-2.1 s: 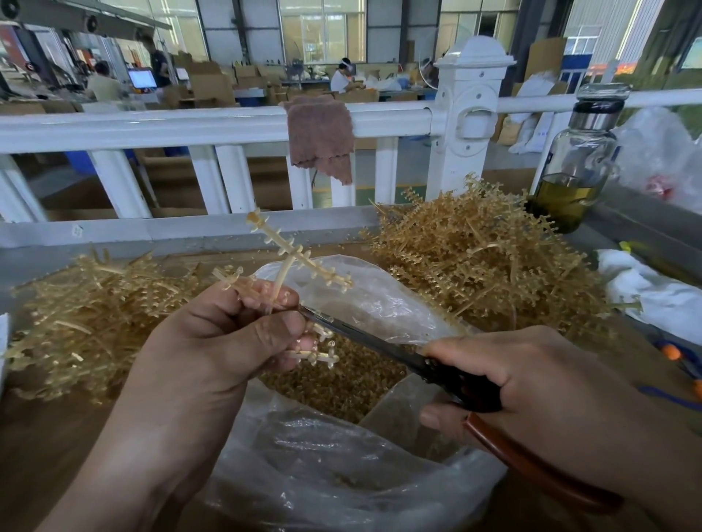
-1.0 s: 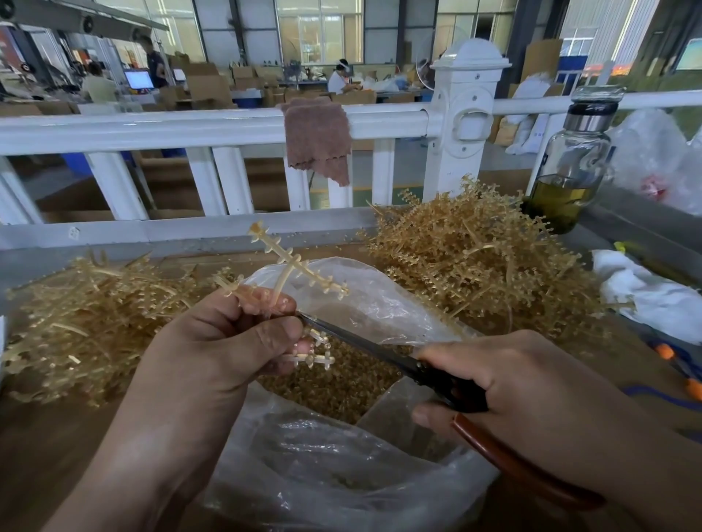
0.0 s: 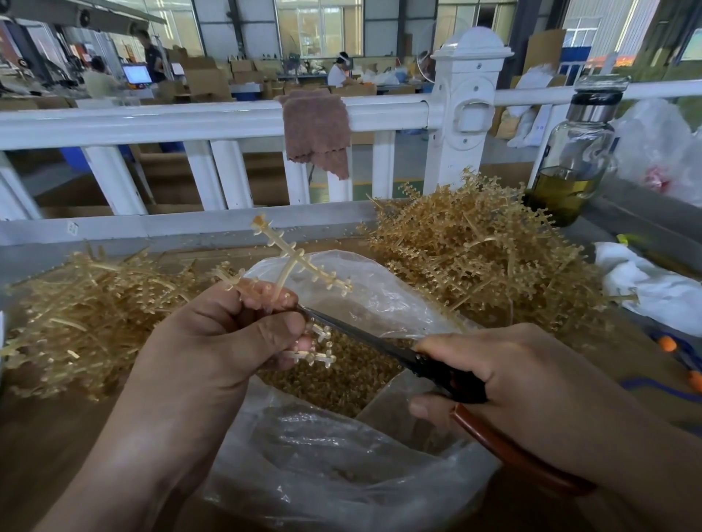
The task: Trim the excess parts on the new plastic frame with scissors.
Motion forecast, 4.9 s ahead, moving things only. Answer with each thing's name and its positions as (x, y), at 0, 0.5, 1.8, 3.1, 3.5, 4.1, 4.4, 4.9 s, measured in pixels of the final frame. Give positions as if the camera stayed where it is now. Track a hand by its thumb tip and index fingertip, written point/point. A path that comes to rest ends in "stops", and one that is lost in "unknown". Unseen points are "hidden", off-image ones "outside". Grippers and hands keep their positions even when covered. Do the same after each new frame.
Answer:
amber branched plastic frame: (280, 287) (275, 288) (290, 299) (296, 288) (303, 289) (304, 290) (305, 290) (312, 294)
left hand: (302, 324)/(306, 312) (303, 324)/(308, 308) (311, 339)/(311, 309) (303, 317)/(279, 309) (290, 316)/(289, 315) (311, 312)/(287, 314) (301, 310)/(285, 304) (310, 312)/(292, 309)
right hand: (407, 407)/(432, 391) (407, 403)/(434, 397) (406, 403)/(430, 396) (400, 410)/(414, 377) (408, 408)/(417, 377) (404, 411)/(419, 383) (407, 411)/(420, 385) (408, 408)/(432, 395)

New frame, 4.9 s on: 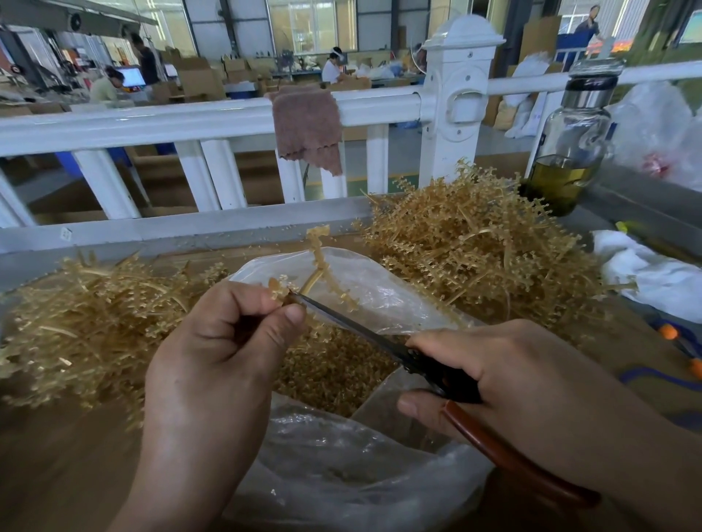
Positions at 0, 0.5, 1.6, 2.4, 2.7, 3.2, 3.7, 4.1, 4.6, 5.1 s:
amber branched plastic frame: (304, 290) (305, 288) (316, 292) (321, 300) (319, 303) (323, 300) (319, 295) (324, 298) (331, 303) (323, 301)
left hand: (302, 307)/(284, 305) (307, 307)/(290, 309) (292, 304)/(292, 309) (298, 310)/(299, 325) (297, 308)/(303, 326) (283, 297)/(299, 315) (279, 297)/(288, 307) (297, 291)/(300, 310) (295, 307)/(309, 315) (277, 293)/(293, 310)
right hand: (402, 401)/(429, 388) (408, 386)/(434, 390) (399, 398)/(416, 372) (400, 388)/(433, 392) (399, 398)/(432, 394) (389, 400)/(409, 377) (395, 399)/(417, 379) (392, 396)/(420, 380) (402, 391)/(429, 386) (390, 394)/(427, 386)

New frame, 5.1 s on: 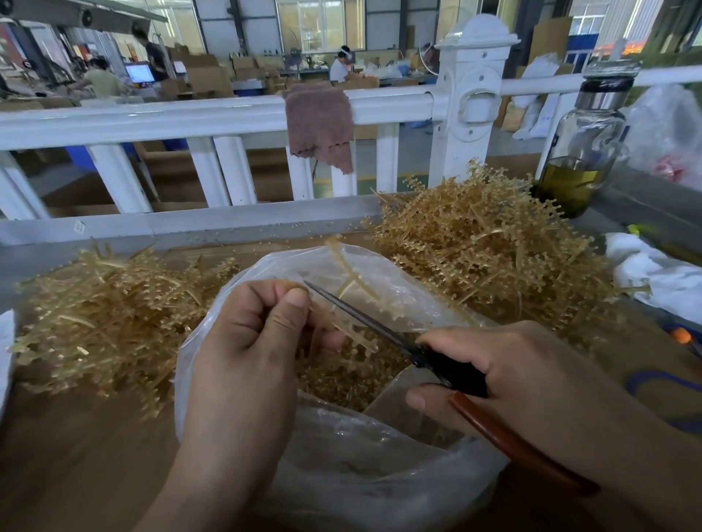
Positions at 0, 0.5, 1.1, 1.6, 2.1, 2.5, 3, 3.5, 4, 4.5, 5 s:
red-handled scissors: (423, 355) (441, 329) (490, 292) (435, 326) (405, 367) (409, 366) (406, 368) (423, 350) (423, 358) (412, 372) (413, 373)
amber branched plastic frame: (339, 298) (359, 324) (396, 301) (287, 273) (243, 243) (258, 251) (281, 261) (300, 255) (246, 257) (253, 253) (253, 257)
left hand: (294, 290)/(309, 307) (334, 298)/(341, 323) (427, 361)/(401, 339) (275, 277)/(287, 287) (243, 265)/(233, 281) (255, 273)/(246, 286) (285, 274)/(282, 296) (277, 285)/(311, 278) (245, 266)/(264, 263) (255, 272)/(266, 277) (254, 274)/(268, 277)
right hand: (408, 394)/(443, 387) (397, 365)/(395, 312) (440, 328)/(451, 281) (411, 375)/(395, 320) (392, 431)/(382, 368) (382, 427)/(389, 368) (376, 428)/(374, 377) (406, 377)/(397, 363) (415, 407)/(406, 368) (394, 420)/(393, 381) (396, 415)/(396, 387)

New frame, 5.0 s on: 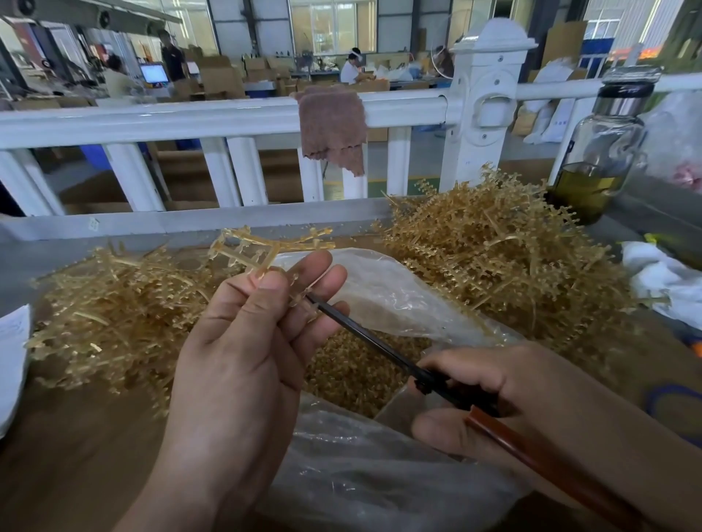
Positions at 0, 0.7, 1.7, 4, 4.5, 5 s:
amber branched plastic frame: (269, 258) (268, 255) (275, 259) (279, 265) (286, 260) (291, 265)
left hand: (269, 276)/(283, 279) (271, 270)/(282, 276) (276, 281)/(285, 284) (280, 280)/(285, 290) (289, 286)/(295, 286) (292, 290)/(295, 294)

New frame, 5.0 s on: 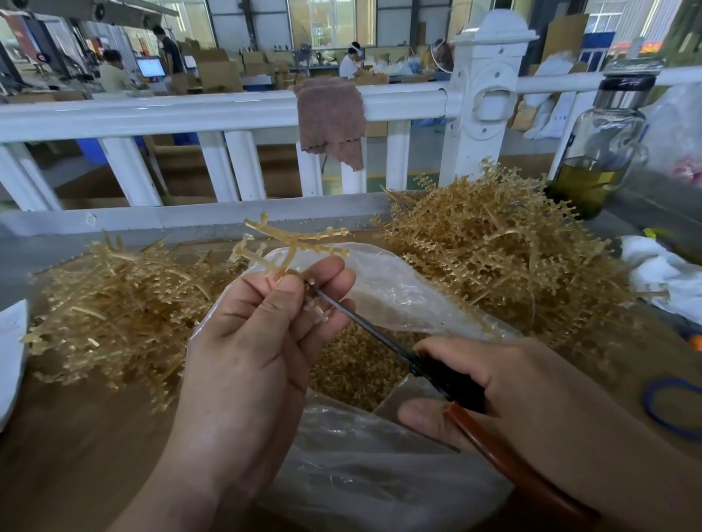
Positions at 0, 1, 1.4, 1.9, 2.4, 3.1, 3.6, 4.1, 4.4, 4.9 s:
amber branched plastic frame: (287, 259) (289, 257) (291, 257) (291, 260) (312, 256) (318, 264) stops
left hand: (289, 284)/(292, 288) (292, 277)/(300, 290) (292, 279)/(295, 290) (293, 278)/(288, 294) (307, 290)/(306, 304) (305, 290)/(307, 306) (317, 289)/(303, 305) (310, 288)/(305, 302) (304, 287)/(313, 304) (297, 283)/(308, 297)
right hand: (405, 413)/(427, 372) (399, 410)/(425, 375) (403, 409)/(436, 386) (399, 406)/(428, 378) (398, 408)/(438, 383) (408, 404)/(432, 376) (409, 397)/(447, 381) (408, 401)/(450, 388) (409, 403)/(426, 372) (408, 407)/(424, 372)

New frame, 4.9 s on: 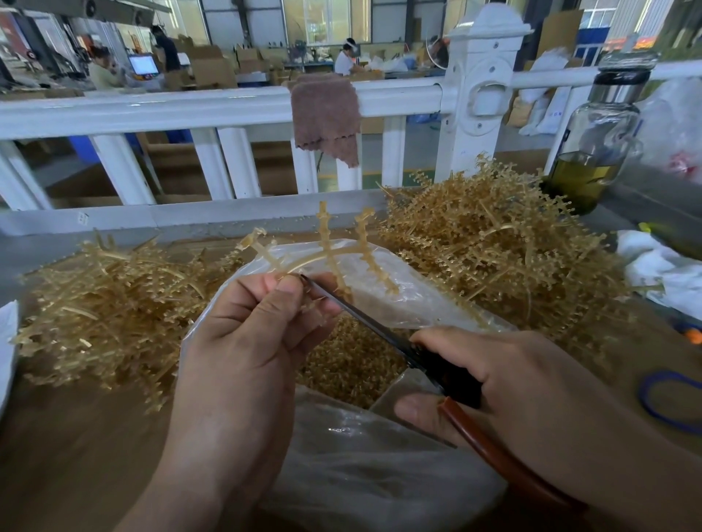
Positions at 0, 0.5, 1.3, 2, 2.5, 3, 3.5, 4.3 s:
red-handled scissors: (417, 356) (416, 355) (420, 364) (419, 354) (419, 355) (440, 360) (429, 351) (436, 352)
amber branched plastic frame: (313, 258) (313, 257) (319, 258) (327, 264) (333, 277) (313, 271) (326, 276) (337, 284)
left hand: (291, 280)/(302, 295) (296, 280)/(303, 294) (302, 286)/(304, 301) (321, 286)/(309, 306) (308, 302)/(320, 309) (283, 279)/(295, 299) (313, 288)/(291, 295) (314, 293)/(319, 302)
right hand: (404, 405)/(420, 369) (401, 404)/(413, 356) (397, 404)/(445, 392) (399, 399)/(411, 369) (404, 400)/(428, 377) (428, 404)/(425, 367) (420, 405)/(426, 365) (425, 401)/(434, 369)

